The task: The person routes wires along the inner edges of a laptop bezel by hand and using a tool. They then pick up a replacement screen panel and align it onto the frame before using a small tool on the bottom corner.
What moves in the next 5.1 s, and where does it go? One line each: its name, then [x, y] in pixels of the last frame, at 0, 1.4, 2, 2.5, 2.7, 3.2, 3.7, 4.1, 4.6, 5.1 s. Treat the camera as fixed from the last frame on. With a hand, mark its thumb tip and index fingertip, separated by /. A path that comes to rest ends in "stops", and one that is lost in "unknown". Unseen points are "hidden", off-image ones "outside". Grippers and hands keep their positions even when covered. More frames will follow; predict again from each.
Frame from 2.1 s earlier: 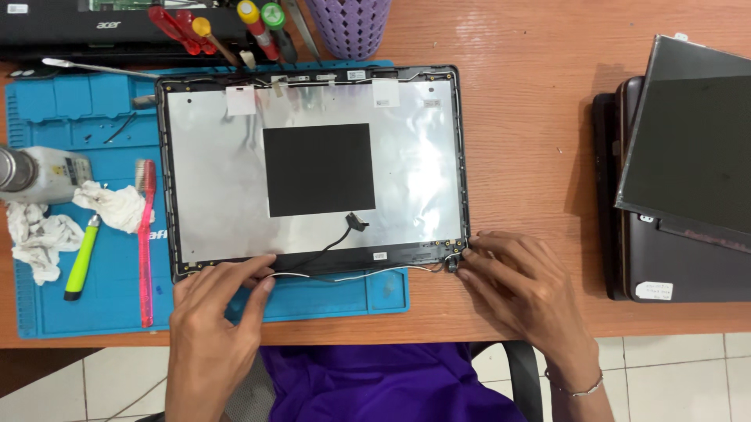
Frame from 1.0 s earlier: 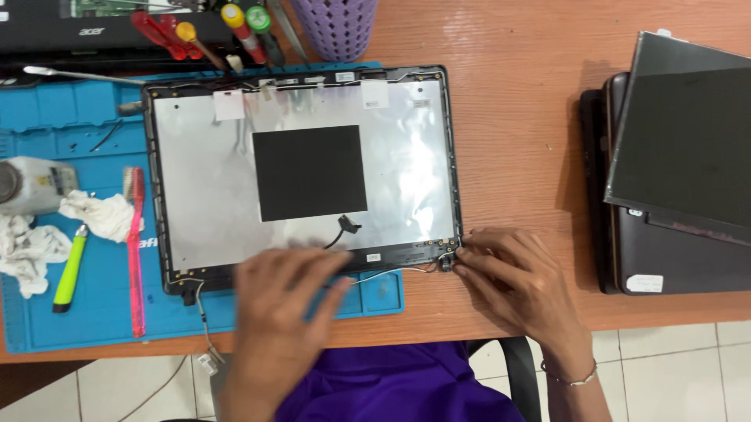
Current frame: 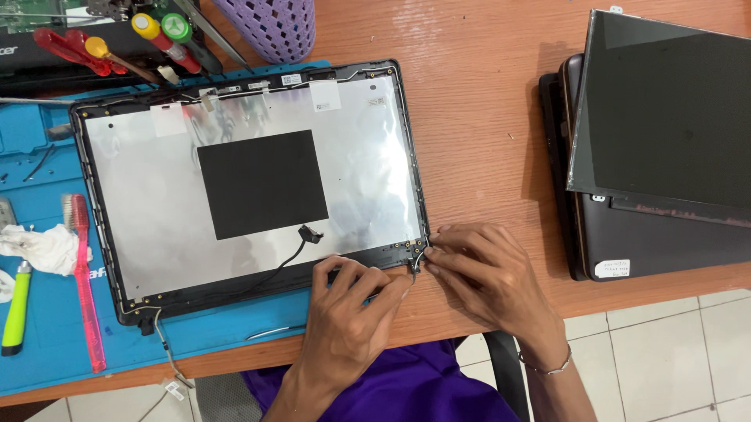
left hand: [394, 297]/[404, 281] [406, 286]/[408, 270] [402, 292]/[414, 274] [401, 297]/[413, 278] [395, 292]/[406, 274] [396, 289]/[399, 274] [398, 285]/[400, 272] [392, 299]/[401, 277] [394, 291]/[398, 269] [399, 289]/[403, 275]
right hand: [434, 271]/[432, 253] [437, 267]/[435, 254] [437, 266]/[433, 250] [440, 267]/[428, 249] [442, 269]/[427, 252] [441, 274]/[423, 255] [441, 275]/[422, 258] [441, 283]/[418, 256] [438, 290]/[415, 257] [441, 291]/[417, 256]

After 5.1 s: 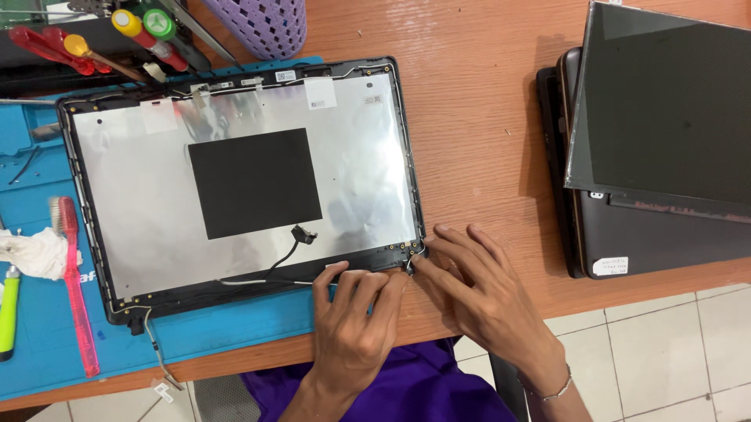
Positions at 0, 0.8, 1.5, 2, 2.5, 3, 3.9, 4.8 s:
thin white and black antenna wires: [408, 265] [410, 264] [412, 256] [413, 264] [352, 284] stops
left hand: [396, 288]/[400, 274] [402, 295]/[402, 272] [412, 290]/[408, 262] [415, 297]/[409, 261] [308, 278]/[313, 254] [139, 264]/[104, 240] [242, 220]/[243, 222] [484, 166]/[483, 136]
right hand: [439, 289]/[415, 255] [444, 290]/[423, 255] [447, 277]/[425, 250] [453, 271]/[428, 254] [454, 265]/[438, 253] [428, 214]/[440, 165] [454, 194]/[451, 189] [663, 180]/[676, 158]

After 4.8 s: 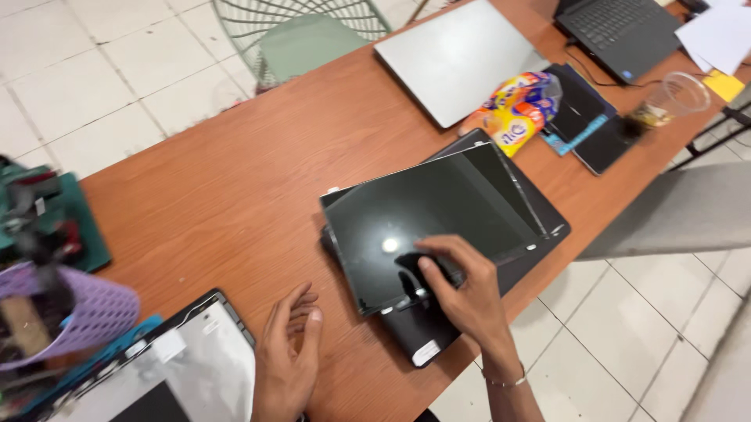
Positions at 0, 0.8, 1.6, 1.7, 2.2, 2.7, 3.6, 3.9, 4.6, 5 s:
glossy black screen panel: [432, 227] [440, 203] [429, 225] [422, 224] [375, 254] [282, 355] outside outside outside outside
left hand: [315, 310]/[308, 284] [350, 265]/[336, 244] [329, 266]/[309, 237] [324, 271]/[302, 239] [264, 294]/[256, 271] outside/[142, 391] outside outside outside outside
right hand: [423, 261]/[420, 244] [491, 202]/[526, 155] [502, 191]/[508, 174] [501, 194]/[504, 175] [468, 233]/[467, 196] [405, 262]/[394, 239] [262, 352]/[257, 314] [241, 365]/[233, 330] [218, 368]/[211, 337] [216, 374]/[210, 341]

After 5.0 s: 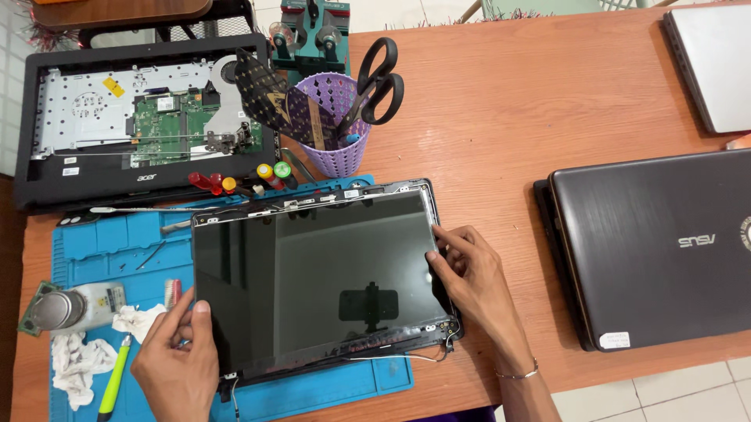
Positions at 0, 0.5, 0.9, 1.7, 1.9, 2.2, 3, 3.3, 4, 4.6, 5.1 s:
black laptop lid with silver lining: [326, 281] [326, 281] [326, 281] [326, 281] [326, 281] [326, 281] [326, 281] [326, 281] [326, 281] [328, 262] [337, 266]
glossy black screen panel: [319, 284] [317, 286] [315, 287] [318, 282] [318, 279] [319, 276] [319, 274] [318, 275] [318, 269] [329, 265] [340, 261]
left hand: [203, 306]/[191, 289] [204, 310]/[189, 294] [198, 313]/[186, 295] [200, 305]/[189, 288] [206, 299]/[193, 283] [207, 297]/[196, 281] [218, 303]/[201, 298] [238, 305]/[201, 295] [256, 309]/[201, 295] [226, 311]/[191, 288] [214, 333]/[201, 315]
right hand: [429, 255]/[430, 227] [427, 257]/[429, 228] [424, 258]/[428, 230] [427, 255]/[431, 226] [429, 255]/[425, 235] [435, 252]/[430, 229] [434, 257]/[440, 224] [434, 258]/[440, 222] [436, 257]/[442, 225] [441, 264]/[443, 237] [448, 261]/[449, 235]

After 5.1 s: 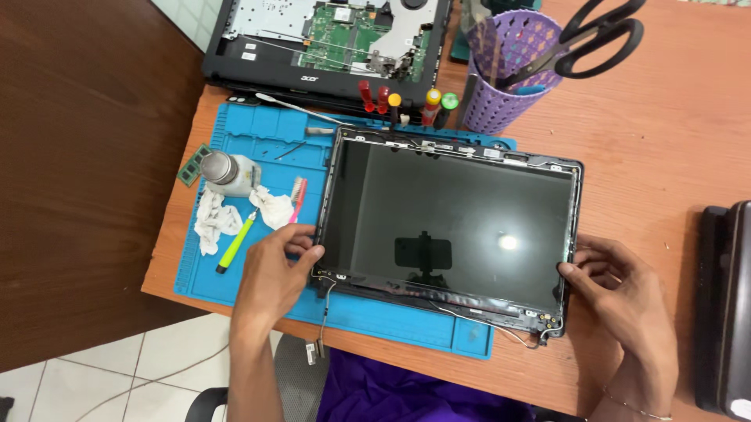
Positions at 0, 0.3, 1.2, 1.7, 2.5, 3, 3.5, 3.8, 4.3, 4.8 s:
black laptop lid with silver lining: [447, 231] [446, 232] [450, 237] [458, 244] [472, 245] stops
glossy black screen panel: [447, 229] [446, 230] [451, 234] [457, 244] [472, 246] stops
left hand: [321, 248]/[313, 228] [320, 248]/[311, 231] [335, 236]/[319, 231] [354, 236]/[326, 245] [480, 253]/[460, 195] [455, 229]/[431, 180] [511, 253]/[533, 228] [545, 311]/[552, 255] [523, 349]/[517, 269] [519, 363]/[516, 289]
right hand: [563, 270]/[572, 244] [564, 271]/[573, 247] [567, 267]/[576, 255] [574, 281]/[588, 271] [568, 275]/[583, 271] [570, 277]/[583, 270] [584, 277]/[584, 270] [580, 275]/[584, 264] stops

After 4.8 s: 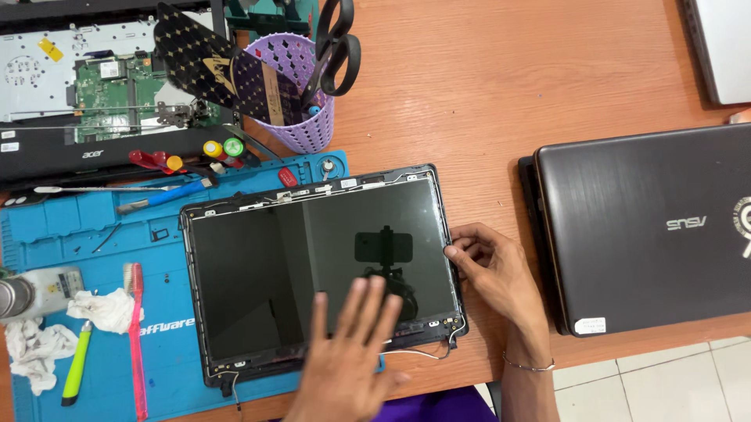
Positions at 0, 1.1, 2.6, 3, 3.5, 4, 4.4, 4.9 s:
pink toothbrush: [135, 341] [135, 341] [135, 341] [135, 341] [135, 341] [143, 345] [205, 317] [299, 249]
left hand: [410, 368]/[387, 297] [438, 316]/[448, 285] [214, 282]/[202, 276] [214, 284]/[203, 281] [168, 313]/[158, 306] [162, 343]/[153, 345] [222, 322]/[212, 315] [308, 259]/[299, 244]
right hand: [447, 251]/[448, 240] [454, 244]/[446, 240] [450, 227]/[462, 217] [463, 221]/[470, 210] [463, 213]/[470, 207] [455, 213]/[469, 194] [390, 258]/[391, 223] [329, 269]/[329, 252]

